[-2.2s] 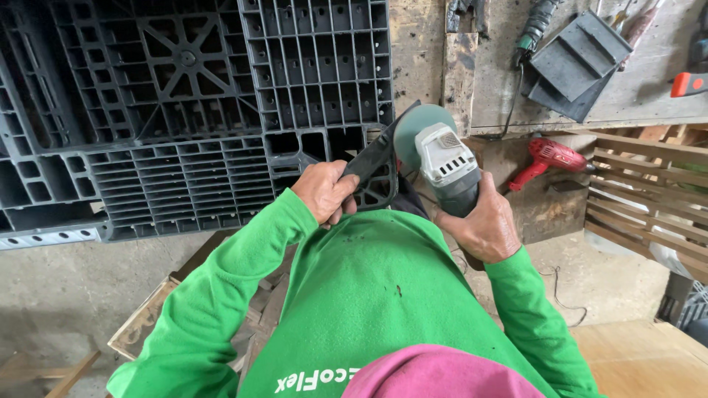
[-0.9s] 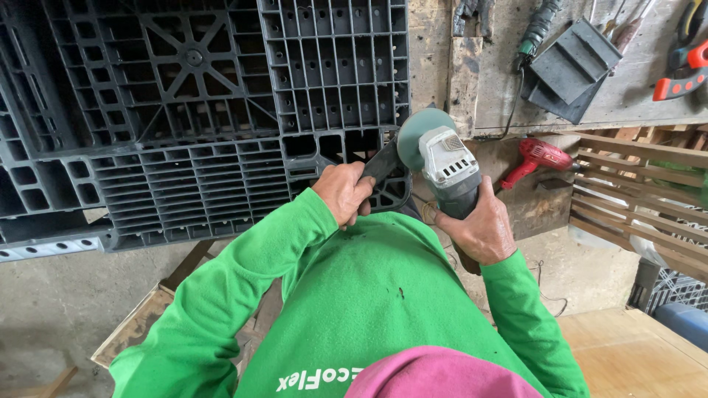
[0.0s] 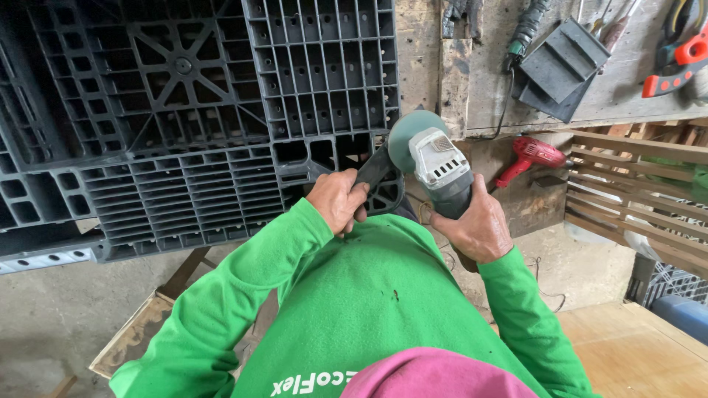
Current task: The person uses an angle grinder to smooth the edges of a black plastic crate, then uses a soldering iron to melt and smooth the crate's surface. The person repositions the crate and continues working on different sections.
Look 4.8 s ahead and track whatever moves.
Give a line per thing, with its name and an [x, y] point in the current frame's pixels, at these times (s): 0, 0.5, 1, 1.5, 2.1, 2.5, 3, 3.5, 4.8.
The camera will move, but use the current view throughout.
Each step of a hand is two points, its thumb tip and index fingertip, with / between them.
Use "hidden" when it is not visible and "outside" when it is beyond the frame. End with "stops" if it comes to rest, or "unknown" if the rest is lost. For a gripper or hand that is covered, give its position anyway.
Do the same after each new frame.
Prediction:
angle grinder: [448, 184] [449, 174] [451, 163] [456, 162] [456, 160] [458, 156] [466, 146] [459, 172] [447, 168]
right hand: [433, 214]/[464, 183] [436, 207]/[465, 167] [446, 198]/[469, 149] [450, 196]/[473, 149] [452, 195]/[473, 148] [455, 195]/[481, 143] [460, 185]/[489, 143] [447, 208]/[476, 168] [443, 203]/[473, 168]

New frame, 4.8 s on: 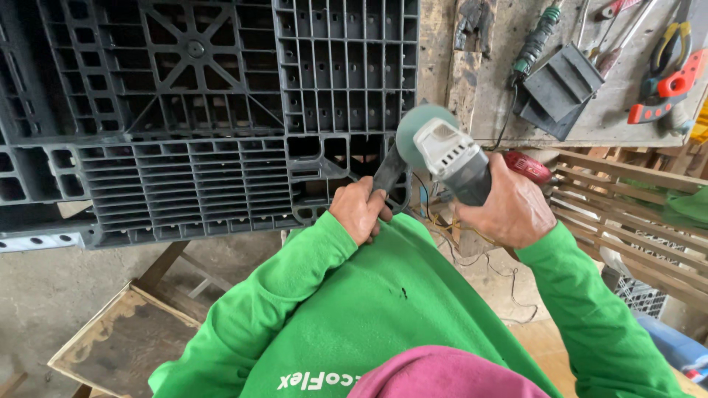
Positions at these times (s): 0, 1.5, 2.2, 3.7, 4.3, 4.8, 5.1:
angle grinder: [462, 170] [483, 145] [461, 146] [451, 188] [444, 196] [466, 188] [445, 198]
black plastic strip: [388, 171] [376, 158] [375, 150] [369, 171] [368, 163] stops
left hand: [385, 191]/[377, 203] [349, 177]/[347, 181] [353, 160]/[347, 153] [356, 185]/[350, 187] [349, 184]/[339, 193] [348, 186]/[341, 202] [348, 188]/[341, 204]
right hand: [458, 203]/[487, 172] [486, 181]/[502, 128] [481, 178]/[480, 123] [464, 222]/[477, 178] [454, 233]/[470, 187] [459, 222]/[488, 187] [444, 230]/[463, 186]

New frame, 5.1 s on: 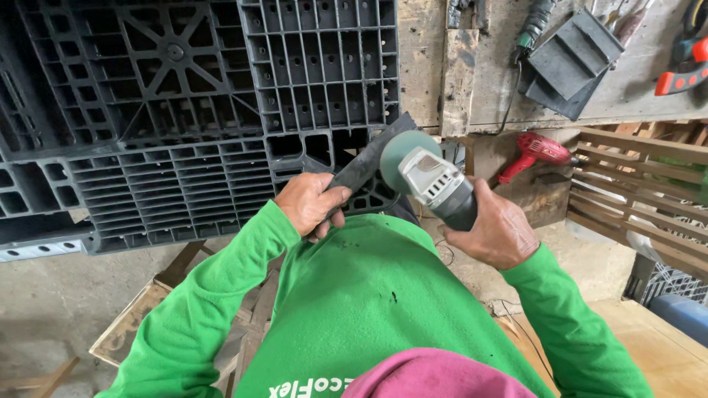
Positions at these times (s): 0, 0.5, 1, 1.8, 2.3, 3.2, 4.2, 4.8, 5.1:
angle grinder: [448, 196] [474, 183] [479, 191] [486, 183] [505, 176] [461, 176] [439, 184] stops
black plastic strip: [364, 164] [371, 153] [371, 139] [372, 149] [360, 139] [368, 166] stops
left hand: [345, 192]/[340, 208] [345, 177]/[335, 190] [341, 155]/[327, 163] [343, 163]/[326, 177] [339, 168]/[328, 168] [356, 202]/[361, 203] [363, 201]/[364, 209] [366, 200]/[369, 206] [367, 200]/[368, 205]
right hand: [447, 229]/[467, 181] [456, 220]/[471, 177] [493, 209]/[456, 197] [503, 200]/[465, 188] [522, 200]/[479, 177] [445, 214]/[458, 169] [418, 217]/[438, 172] stops

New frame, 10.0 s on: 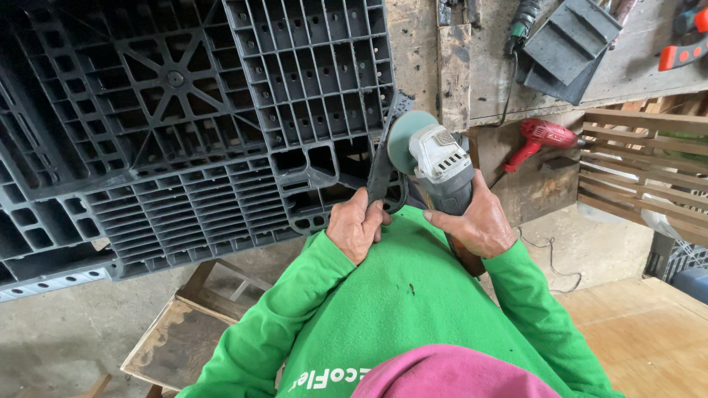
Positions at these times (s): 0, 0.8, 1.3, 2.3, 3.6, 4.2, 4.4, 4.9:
angle grinder: [448, 180] [452, 184] [446, 181] [443, 184] [442, 184] [443, 183] [446, 177] [432, 178]
left hand: [379, 206]/[380, 209] [373, 193]/[370, 208] [376, 194]/[370, 209] [378, 193]/[371, 208] [361, 185]/[355, 198] stops

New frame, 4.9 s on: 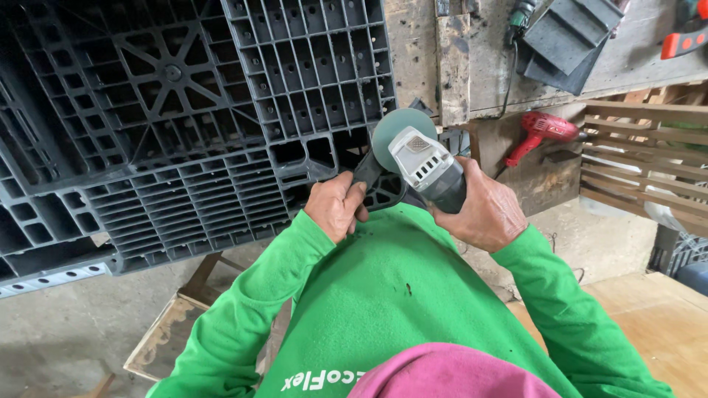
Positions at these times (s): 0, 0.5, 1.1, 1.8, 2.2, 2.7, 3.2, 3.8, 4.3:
angle grinder: [435, 177] [444, 168] [465, 140] [438, 165] [448, 152] [443, 160] [476, 140] [436, 175] [440, 172]
right hand: [431, 208]/[458, 160] [440, 203]/[467, 160] [455, 178]/[489, 139] [446, 196]/[466, 144] [447, 185]/[478, 152] [445, 190]/[467, 139] [464, 179]/[497, 134] [437, 210]/[460, 159] [437, 211]/[460, 164]

